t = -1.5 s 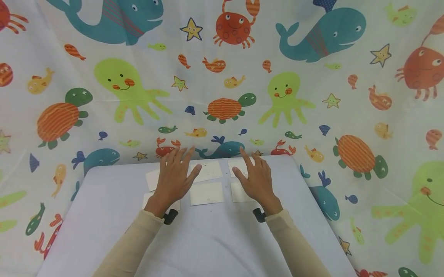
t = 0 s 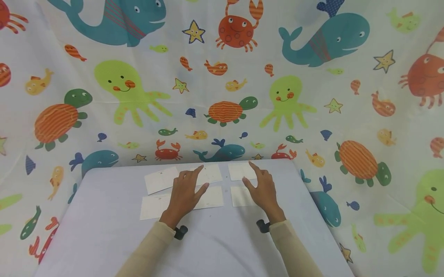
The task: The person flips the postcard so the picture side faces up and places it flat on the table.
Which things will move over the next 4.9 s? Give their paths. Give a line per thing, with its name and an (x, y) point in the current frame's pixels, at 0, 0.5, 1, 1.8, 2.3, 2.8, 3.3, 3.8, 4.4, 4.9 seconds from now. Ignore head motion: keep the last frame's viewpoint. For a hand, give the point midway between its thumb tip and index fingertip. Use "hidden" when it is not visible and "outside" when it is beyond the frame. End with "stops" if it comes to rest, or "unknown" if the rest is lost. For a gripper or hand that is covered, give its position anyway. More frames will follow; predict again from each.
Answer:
left hand: (201, 176) (205, 177) (212, 183) (222, 187) (224, 192) (229, 194) (231, 194) (232, 196) stops
right hand: (243, 171) (246, 174) (250, 179) (256, 185) (256, 188) (257, 191) (256, 193) (255, 193) (255, 194) (259, 195)

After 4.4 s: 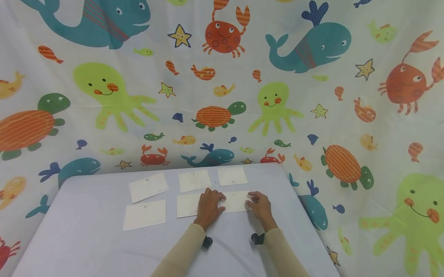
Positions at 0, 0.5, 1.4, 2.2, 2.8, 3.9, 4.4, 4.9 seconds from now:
green postcard with white back: (236, 202) (237, 201) (237, 193) (237, 183) (236, 186) (233, 189) (233, 193) (232, 194)
left hand: (221, 204) (221, 204) (216, 194) (216, 182) (214, 184) (213, 190) (212, 194) (212, 195)
right hand: (244, 199) (248, 200) (249, 193) (248, 184) (247, 188) (246, 192) (245, 195) (245, 196)

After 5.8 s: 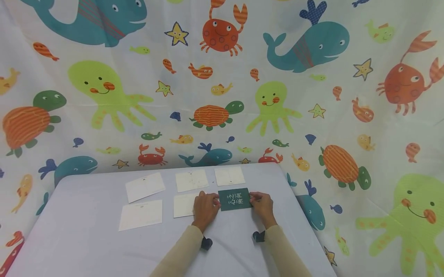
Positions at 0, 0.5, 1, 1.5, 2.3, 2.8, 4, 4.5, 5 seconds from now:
left hand: (215, 201) (215, 199) (215, 192) (214, 186) (213, 179) (212, 178) (210, 171) (209, 167) (210, 166)
right hand: (247, 199) (247, 195) (245, 186) (244, 180) (241, 176) (240, 175) (236, 170) (238, 167) (240, 167)

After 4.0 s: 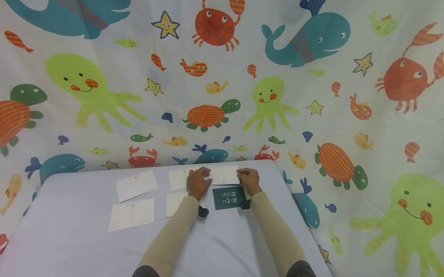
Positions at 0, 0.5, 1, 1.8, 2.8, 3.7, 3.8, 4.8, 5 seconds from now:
blue postcard with white back: (225, 175) (226, 172) (227, 171) (230, 170) (229, 167) (227, 169) stops

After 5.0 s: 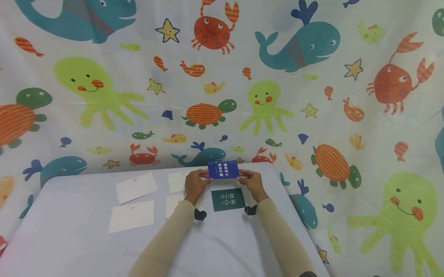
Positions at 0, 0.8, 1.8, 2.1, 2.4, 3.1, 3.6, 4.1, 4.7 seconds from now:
left hand: (206, 176) (204, 182) (203, 182) (200, 182) (198, 181) (191, 179) (184, 179) (175, 179) (166, 182)
right hand: (234, 175) (234, 179) (234, 180) (235, 180) (232, 179) (220, 175) (210, 175) (203, 176) (196, 179)

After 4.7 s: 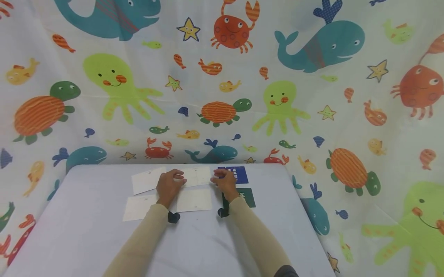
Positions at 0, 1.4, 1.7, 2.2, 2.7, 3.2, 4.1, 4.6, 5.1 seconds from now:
left hand: (179, 177) (176, 180) (175, 180) (173, 179) (174, 175) (174, 175) (173, 171) stops

